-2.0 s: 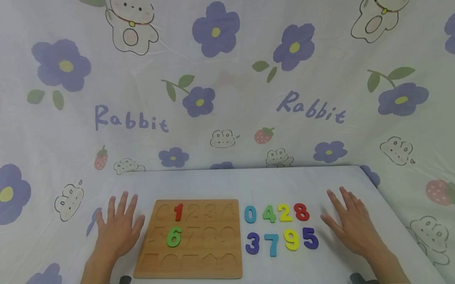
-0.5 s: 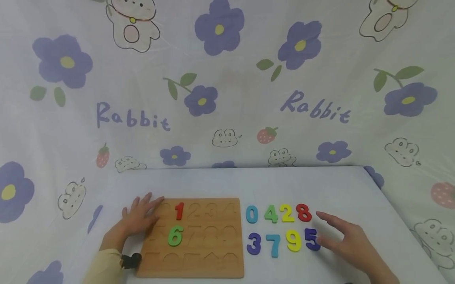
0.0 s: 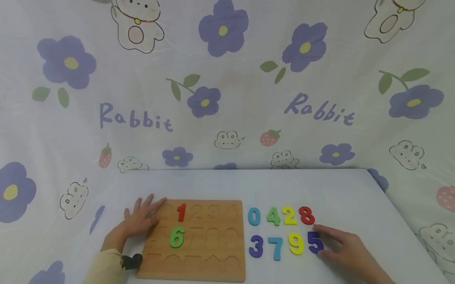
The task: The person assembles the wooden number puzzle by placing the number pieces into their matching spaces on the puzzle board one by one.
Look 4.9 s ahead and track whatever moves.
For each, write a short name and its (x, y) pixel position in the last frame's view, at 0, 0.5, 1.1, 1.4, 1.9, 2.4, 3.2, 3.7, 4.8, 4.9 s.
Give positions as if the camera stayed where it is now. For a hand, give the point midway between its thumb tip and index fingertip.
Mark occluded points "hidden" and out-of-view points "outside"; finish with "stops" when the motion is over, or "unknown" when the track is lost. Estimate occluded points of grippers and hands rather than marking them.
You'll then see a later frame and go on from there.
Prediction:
purple number 5 piece: (315, 242) (314, 242) (298, 231) (265, 218) (208, 214) (177, 221) (161, 236) stops
right hand: (309, 232) (308, 233) (294, 221) (264, 210) (213, 207) (182, 213) (164, 226) (165, 228) (224, 218) (233, 218)

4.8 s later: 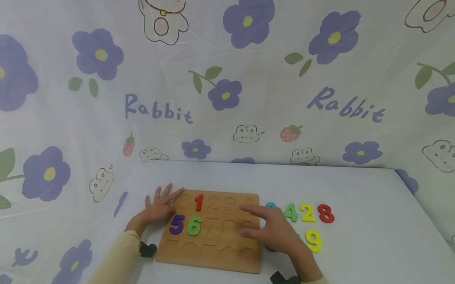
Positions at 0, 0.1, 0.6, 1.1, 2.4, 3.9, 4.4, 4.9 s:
yellow number 9 piece: (314, 241) (314, 241) (314, 241) (314, 241) (313, 236) (257, 225) (248, 229) (247, 231)
right hand: (241, 212) (250, 212) (292, 218) (307, 225) (308, 228) (257, 215) (248, 219) (247, 222)

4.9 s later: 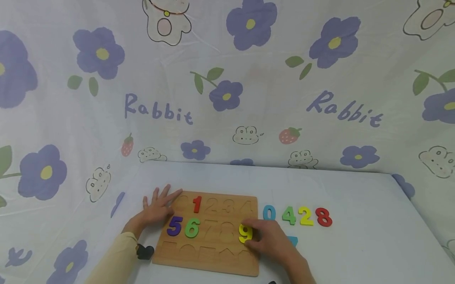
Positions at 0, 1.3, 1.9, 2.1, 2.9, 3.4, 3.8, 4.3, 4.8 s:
light blue number 7 piece: (293, 241) (293, 241) (293, 241) (291, 247) (290, 241) (267, 226) (242, 218) (219, 221) (210, 229)
right hand: (245, 225) (293, 231) (288, 236) (286, 236) (286, 232) (267, 217) (244, 211) (222, 213) (211, 220)

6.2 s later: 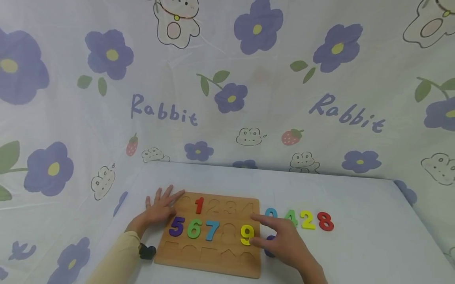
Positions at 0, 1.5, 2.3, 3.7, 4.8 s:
purple number 3 piece: (271, 246) (271, 246) (275, 243) (234, 204) (230, 208)
right hand: (250, 219) (272, 234) (272, 234) (236, 199) (234, 202)

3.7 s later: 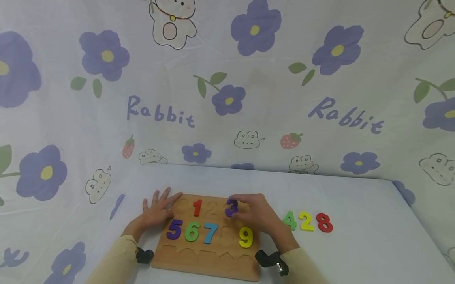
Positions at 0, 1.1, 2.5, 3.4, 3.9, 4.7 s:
red number 8 piece: (324, 222) (324, 222) (324, 222) (324, 224) (322, 220) (280, 220)
right hand: (234, 202) (232, 205) (322, 216) (317, 216) (316, 213) (278, 211)

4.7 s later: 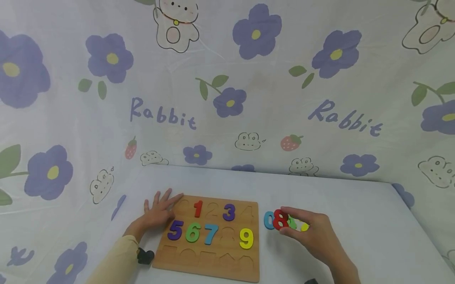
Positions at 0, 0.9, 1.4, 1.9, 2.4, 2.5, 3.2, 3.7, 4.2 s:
red number 8 piece: (280, 220) (236, 228) (228, 236) stops
right hand: (278, 211) (236, 218) (228, 226) (228, 227) (260, 216) (270, 214) (308, 213) (303, 213) (301, 213)

